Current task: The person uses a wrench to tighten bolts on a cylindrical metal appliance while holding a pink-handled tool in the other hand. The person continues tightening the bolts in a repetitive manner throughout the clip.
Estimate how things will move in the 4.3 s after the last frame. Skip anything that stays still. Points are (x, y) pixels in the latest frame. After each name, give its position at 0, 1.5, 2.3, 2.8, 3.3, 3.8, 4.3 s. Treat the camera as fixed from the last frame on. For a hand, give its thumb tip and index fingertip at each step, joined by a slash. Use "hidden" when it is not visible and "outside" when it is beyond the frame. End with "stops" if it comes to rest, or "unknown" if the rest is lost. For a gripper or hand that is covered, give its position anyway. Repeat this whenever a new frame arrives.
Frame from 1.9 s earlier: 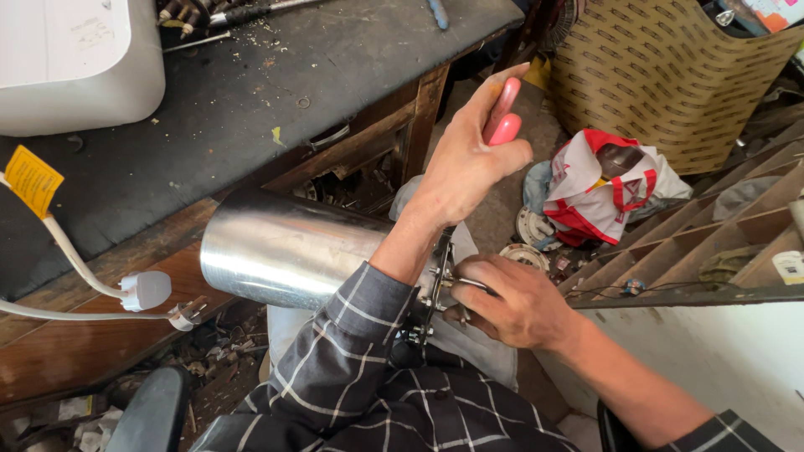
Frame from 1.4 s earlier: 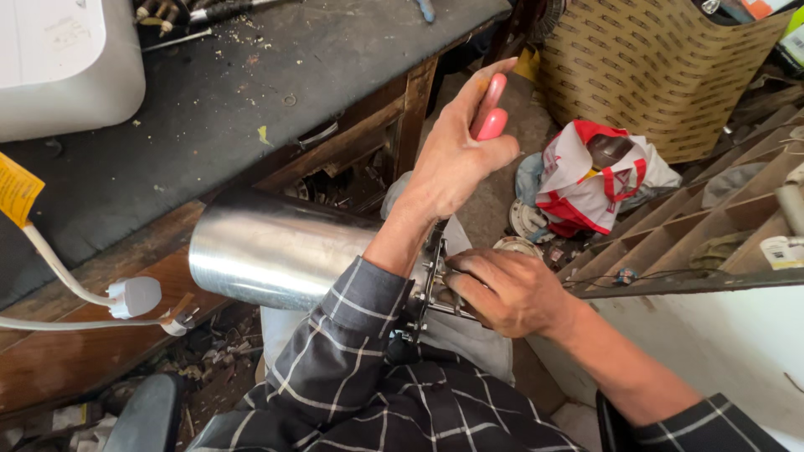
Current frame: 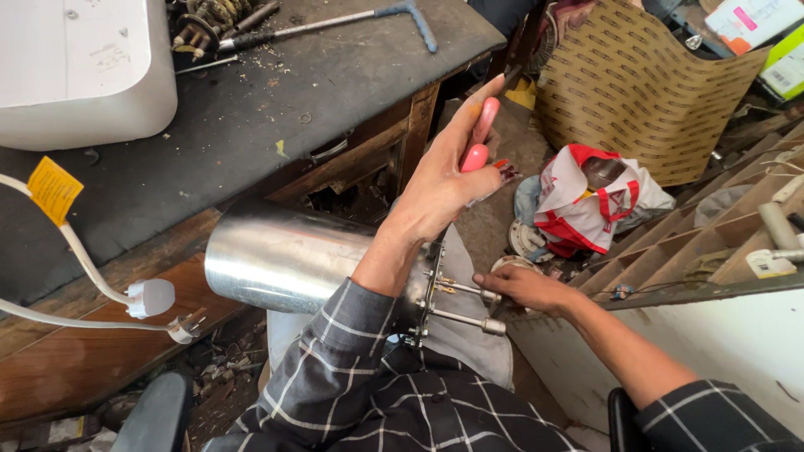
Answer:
pink-handled pliers: (470, 163) (456, 179) (461, 181) (463, 179) (473, 187) (422, 148) (456, 153)
small steel wrench: hidden (491, 284) (428, 329) (429, 344) (444, 331) (503, 272) (505, 270)
left hand: (504, 172)/(510, 65) (474, 191)/(482, 83) (480, 193)/(485, 83) (485, 190)/(493, 89) (495, 202)/(507, 97) (445, 166)/(433, 29) (476, 156)/(469, 59)
right hand: (478, 281)/(499, 302) (497, 313)/(507, 304) (437, 352)/(434, 341) (447, 347)/(443, 339) (440, 341)/(446, 310) (494, 276)/(497, 248) (494, 278)/(492, 254)

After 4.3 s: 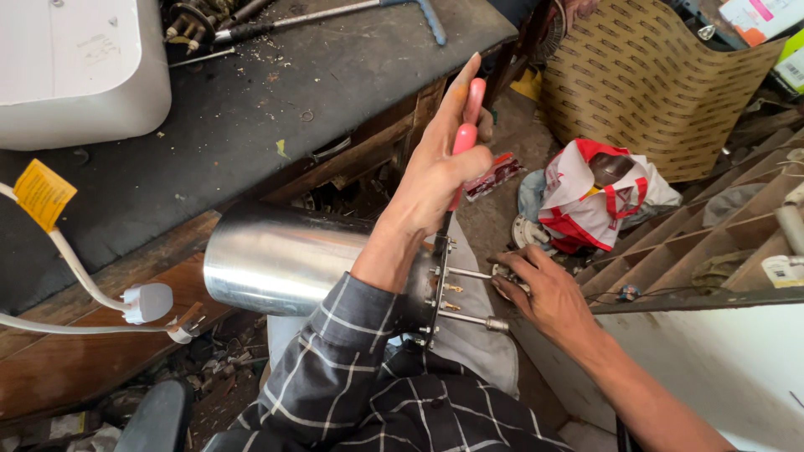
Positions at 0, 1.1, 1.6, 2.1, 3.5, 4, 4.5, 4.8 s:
pink-handled pliers: (461, 157) (473, 161) (485, 177) (482, 173) (407, 183) (467, 177) (443, 169) (446, 182)
small steel wrench: (509, 275) (459, 286) (470, 277) (475, 268) (511, 269) (513, 269) (494, 301) (472, 306)
left hand: (483, 162)/(475, 59) (497, 173)/(507, 76) (509, 189)/(519, 88) (500, 187)/(512, 107) (431, 203)/(400, 61) (490, 195)/(469, 69) (467, 189)/(449, 64) (478, 200)/(455, 70)
right hand: (497, 283)/(496, 258) (451, 305)/(457, 290) (460, 290)/(467, 266) (463, 279)/(474, 267) (486, 278)/(502, 259) (487, 275)/(505, 255) (486, 310)/(481, 304) (468, 314)/(460, 301)

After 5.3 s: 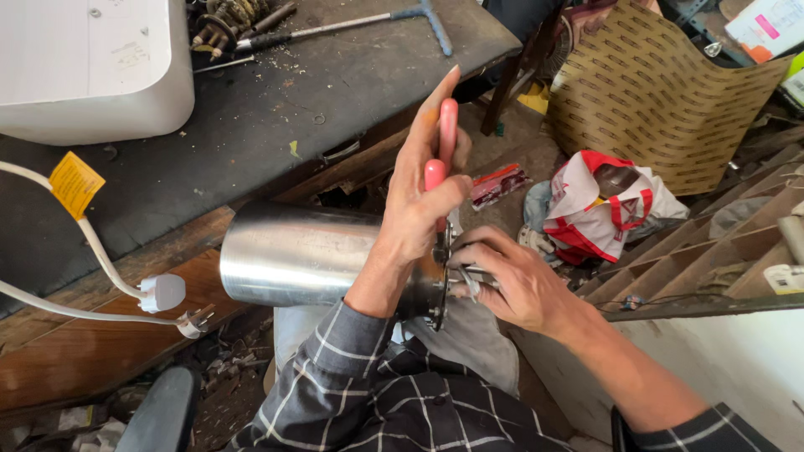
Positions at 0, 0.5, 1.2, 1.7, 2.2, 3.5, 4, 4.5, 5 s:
pink-handled pliers: (440, 177) (410, 194) (447, 176) (467, 182) (459, 168) (482, 193) (470, 190) (447, 187) (467, 168)
small steel wrench: (466, 276) (473, 308) (464, 338) (463, 343) (497, 296) (486, 277) (492, 264) (503, 291) (495, 316)
left hand: (462, 192)/(455, 75) (429, 209)/(409, 83) (467, 202)/(459, 76) (489, 192)/(479, 80) (487, 184)/(483, 83) (497, 206)/(509, 100) (494, 204)/(493, 92) (472, 206)/(456, 82) (490, 178)/(490, 78)
right hand: (461, 291)/(458, 263) (455, 317)/(461, 291) (452, 340)/(454, 310) (464, 350)/(460, 326) (488, 303)/(494, 292) (472, 289)/(480, 272) (487, 268)/(487, 268) (497, 292)/(498, 287) (487, 326)/(491, 315)

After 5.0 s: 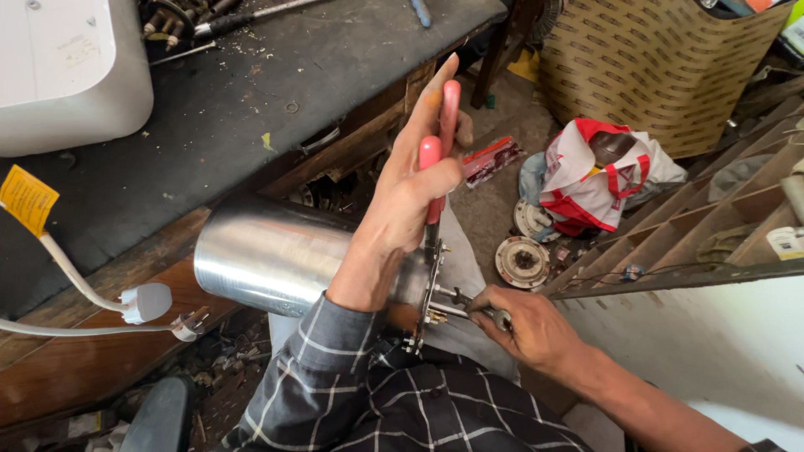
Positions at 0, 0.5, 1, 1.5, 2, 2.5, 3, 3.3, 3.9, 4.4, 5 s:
pink-handled pliers: (437, 161) (470, 154) (472, 153) (476, 158) (463, 157) (463, 163) (457, 163) (455, 167) (421, 155) (419, 142) (453, 155)
small steel wrench: (484, 310) (492, 297) (463, 316) (465, 305) (499, 290) (491, 292) (469, 277) (502, 241) (467, 335) (472, 307) (493, 285)
left hand: (461, 171)/(455, 61) (496, 169)/(503, 79) (499, 167)/(504, 81) (500, 175)/(504, 88) (486, 172)/(495, 82) (490, 179)/(498, 89) (480, 180)/(487, 91) (480, 179)/(486, 84) (439, 166)/(430, 48) (441, 154)/(423, 36) (479, 175)/(478, 61)
right hand: (476, 321)/(479, 310) (483, 314)/(486, 298) (462, 321)/(458, 299) (454, 319)/(458, 297) (481, 311)/(496, 290) (485, 292)/(479, 284) (461, 292)/(460, 270) (487, 242)/(493, 229) (455, 352)/(455, 333) (486, 319)/(468, 298) (490, 295)/(492, 281)

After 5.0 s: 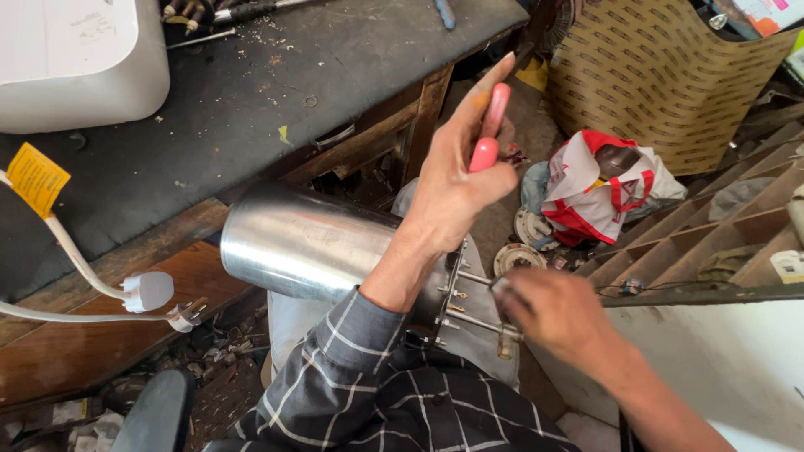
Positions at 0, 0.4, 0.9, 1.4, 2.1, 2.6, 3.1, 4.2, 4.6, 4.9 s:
pink-handled pliers: (481, 157) (482, 155) (482, 152) (484, 151) (487, 152) (490, 161) (448, 169) (509, 161) stops
small steel wrench: (505, 289) (526, 273) (475, 296) (462, 314) (460, 312) (467, 311) (473, 308) (502, 293) (493, 283) (495, 262)
left hand: (507, 178)/(514, 63) (505, 175)/(514, 60) (507, 171)/(514, 59) (510, 169)/(514, 65) (513, 170)/(525, 65) (514, 180)/(525, 70) (471, 179)/(466, 57) (532, 187)/(563, 80) (533, 184)/(560, 83) (532, 182)/(555, 87)
right hand: (502, 299)/(503, 285) (532, 267)/(527, 266) (486, 334)/(476, 312) (471, 341)/(462, 323) (453, 348)/(467, 323) (459, 353)/(467, 323) (480, 373)/(475, 349) (499, 343)/(512, 322) (489, 319)/(501, 301) (498, 277)/(505, 267)

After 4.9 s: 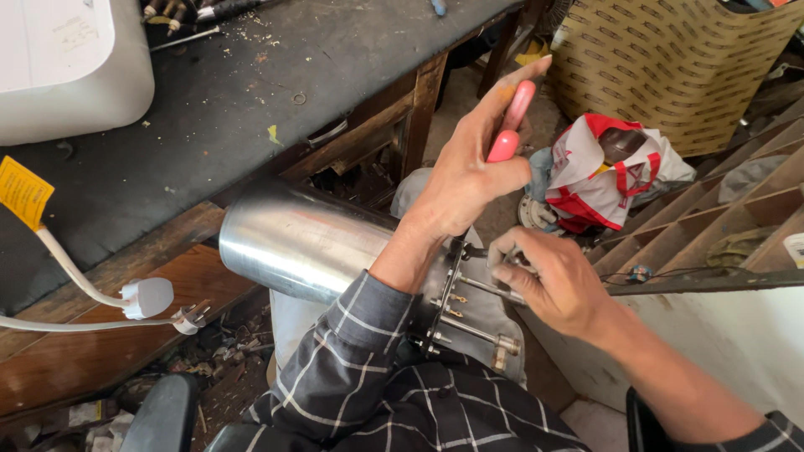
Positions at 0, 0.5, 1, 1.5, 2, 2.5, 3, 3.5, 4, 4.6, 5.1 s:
stainless steel cylindrical tank: (330, 251) (328, 250) (321, 255) (316, 256) (310, 259) (305, 259) (298, 262) (303, 262) stops
pink-handled pliers: (499, 149) (498, 157) (486, 145) (479, 152) (403, 144) (403, 154) (445, 160) (451, 166) (458, 164) (443, 169) (452, 171)
small steel wrench: (490, 255) (488, 254) (486, 238) (512, 243) (474, 207) (468, 233) (485, 286) (453, 296) (458, 290) (490, 304) (462, 278)
left hand: (523, 172)/(544, 73) (520, 183)/(550, 76) (511, 164)/(529, 70) (497, 170)/(517, 65) (428, 170)/(411, 9) (428, 179)/(394, 29) (467, 174)/(468, 45) (475, 179)/(482, 52) (480, 181)/(494, 51) (468, 186)/(469, 49) (478, 190)/(480, 49)
right hand: (494, 270)/(500, 261) (479, 275)/(489, 252) (480, 242)/(481, 238) (508, 240)/(515, 227) (492, 234)/(476, 216) (481, 262)/(469, 246) (481, 304)/(485, 295) (452, 311)/(451, 293) (448, 307)/(455, 283) (469, 315)/(475, 297) (470, 295)/(456, 274)

